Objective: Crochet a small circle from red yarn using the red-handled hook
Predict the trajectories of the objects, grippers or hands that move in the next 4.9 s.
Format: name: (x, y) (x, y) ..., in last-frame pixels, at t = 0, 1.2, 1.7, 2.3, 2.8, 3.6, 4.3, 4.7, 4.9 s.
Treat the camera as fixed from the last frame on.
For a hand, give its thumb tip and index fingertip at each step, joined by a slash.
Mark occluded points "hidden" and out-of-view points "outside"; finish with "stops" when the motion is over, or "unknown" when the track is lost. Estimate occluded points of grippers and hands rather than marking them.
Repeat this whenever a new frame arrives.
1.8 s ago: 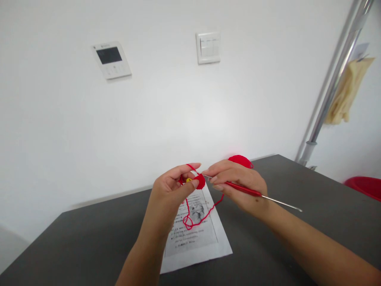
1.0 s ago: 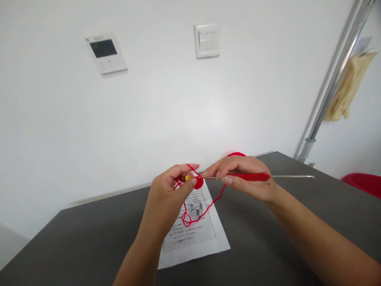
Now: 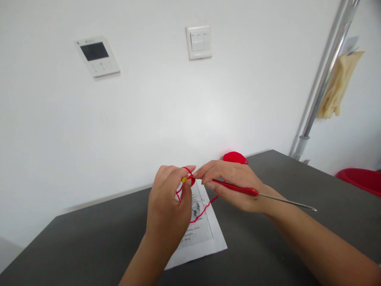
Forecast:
red-handled crochet hook: (243, 190) (233, 192) (227, 201) (218, 188) (221, 180) (226, 185) (217, 192) (220, 189) (226, 190)
small red crochet circle with yellow marker: (192, 180) (194, 175) (196, 176) (182, 169) (183, 169) (185, 177) (190, 173) (187, 183) (183, 183)
left hand: (185, 178)/(194, 172) (189, 175)/(185, 158) (195, 174)/(191, 160) (177, 168)/(182, 157) (177, 169)/(183, 162) (185, 171)/(188, 168) (193, 172)/(186, 156) (195, 178)/(199, 165) (188, 178)/(192, 162)
right hand: (207, 185)/(202, 190) (202, 185)/(202, 182) (203, 192)/(195, 185) (196, 183)/(190, 178) (197, 176)/(193, 177) (202, 184)/(190, 181) (197, 181)/(189, 178) (197, 185)/(188, 184) (199, 187)/(190, 186)

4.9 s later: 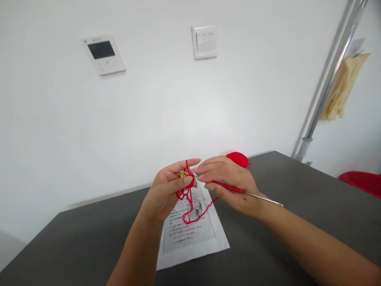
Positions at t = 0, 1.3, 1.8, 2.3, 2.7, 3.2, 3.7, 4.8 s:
red-handled crochet hook: (232, 188) (243, 192) (244, 178) (246, 175) (250, 180) (243, 194) (239, 204) (237, 175)
small red crochet circle with yellow marker: (189, 181) (196, 180) (196, 179) (195, 183) (195, 183) (200, 183) (203, 178) (192, 171)
left hand: (194, 176)/(197, 161) (204, 179)/(203, 168) (196, 176)/(196, 167) (194, 179)/(196, 171) (193, 178)/(195, 170) (193, 179)/(201, 174) (208, 176)/(201, 163) (189, 168)/(192, 160)
right hand: (205, 185)/(196, 184) (207, 187)/(207, 189) (211, 179)/(210, 177) (217, 182)/(215, 183) (214, 182)/(213, 187) (209, 188)/(205, 192) (208, 189)/(204, 187) (208, 173)/(206, 175)

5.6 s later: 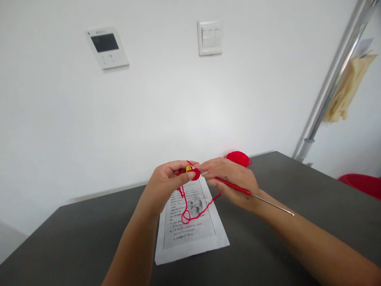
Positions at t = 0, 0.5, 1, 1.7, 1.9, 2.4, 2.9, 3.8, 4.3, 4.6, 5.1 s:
red-handled crochet hook: (238, 188) (239, 187) (232, 184) (237, 185) (239, 183) (248, 182) (248, 173) (249, 188) (248, 186) (247, 186) (252, 182)
small red crochet circle with yellow marker: (195, 174) (197, 176) (198, 174) (197, 179) (196, 180) (182, 179) (184, 187) (195, 176) (197, 178) (193, 177) (194, 182)
left hand: (200, 172)/(200, 165) (203, 172)/(196, 154) (197, 171)/(191, 152) (201, 174)/(205, 158) (200, 177)/(204, 159) (185, 175)/(193, 163) (187, 184)/(196, 172) (198, 174)/(200, 167) (199, 174)/(198, 163) (195, 173)/(195, 162) (197, 178)/(196, 168)
right hand: (209, 181)/(201, 180) (208, 181)/(201, 182) (202, 175)/(200, 178) (205, 180)/(203, 180) (206, 181)/(202, 179) (213, 183)/(210, 182) (220, 179)/(216, 177) (213, 183)/(210, 185) (212, 181)/(209, 181) (213, 182)/(209, 182) (217, 187)/(215, 190)

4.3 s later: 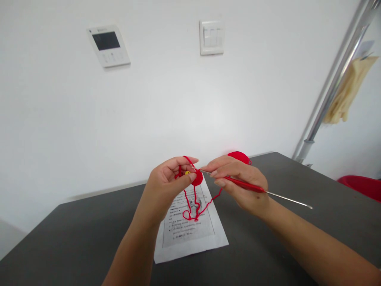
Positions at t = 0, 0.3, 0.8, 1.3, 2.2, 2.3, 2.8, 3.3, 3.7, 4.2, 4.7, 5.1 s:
red-handled crochet hook: (249, 186) (248, 186) (252, 182) (253, 192) (228, 199) (229, 192) (235, 179) (235, 186) (239, 187) (239, 186) (231, 188) (236, 188)
small red crochet circle with yellow marker: (197, 178) (194, 176) (194, 182) (195, 180) (201, 171) (201, 168) (192, 165) (195, 174) (197, 172) (197, 172) (199, 170) (197, 179)
left hand: (199, 174)/(198, 163) (196, 173)/(195, 162) (197, 178)/(196, 168) (195, 176)/(193, 165) (204, 169)/(199, 155) (199, 168)/(195, 153) (187, 164)/(191, 155) (202, 175)/(201, 166) (202, 170)/(199, 159) (201, 169)/(198, 164) (205, 170)/(198, 153) (201, 176)/(206, 161)
right hand: (213, 180)/(210, 181) (214, 182)/(210, 181) (218, 186)/(216, 190) (216, 187)/(212, 195) (206, 181)/(202, 179) (205, 178)/(202, 175) (207, 172)/(204, 173) (207, 181)/(201, 181) (209, 181)/(202, 181) (209, 177)/(203, 178) (205, 174)/(202, 174) (207, 183)/(204, 181)

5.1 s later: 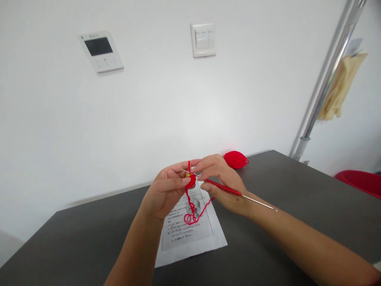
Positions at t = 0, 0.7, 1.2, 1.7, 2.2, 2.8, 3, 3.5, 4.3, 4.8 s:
red-handled crochet hook: (229, 189) (236, 173) (244, 179) (239, 172) (237, 187) (240, 179) (240, 179) (242, 180) (244, 181) (241, 196)
small red crochet circle with yellow marker: (191, 181) (178, 178) (179, 186) (188, 182) (193, 178) (192, 179) (190, 178) (189, 182) stops
left hand: (195, 178)/(201, 162) (179, 175)/(191, 161) (182, 183)/(196, 171) (193, 181)/(192, 175) (201, 177)/(197, 161) (195, 174)/(194, 169) (193, 175)/(193, 167) (194, 178)/(192, 170) (192, 178)/(192, 170) (184, 179)/(189, 168)
right hand: (201, 185)/(198, 183) (207, 176)/(205, 175) (214, 190)/(209, 188) (213, 174)/(210, 173) (205, 183)/(199, 185) (209, 180)/(202, 178) (209, 179)/(203, 179) (213, 184)/(206, 187) (210, 187)/(207, 191) (205, 192)/(199, 195)

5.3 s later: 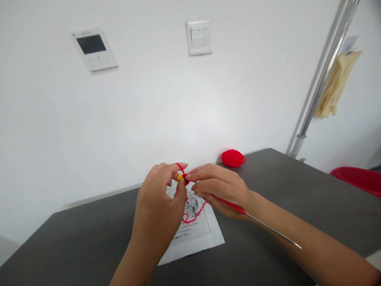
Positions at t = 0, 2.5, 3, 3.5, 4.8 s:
red-handled crochet hook: (237, 208) (228, 164) (234, 164) (225, 163) (223, 185)
small red crochet circle with yellow marker: (186, 180) (197, 172) (202, 164) (201, 161) (191, 182)
right hand: (198, 195)/(191, 194) (201, 162)/(201, 171) (204, 158)/(204, 166) (202, 158)/(203, 165) (195, 185)/(193, 189)

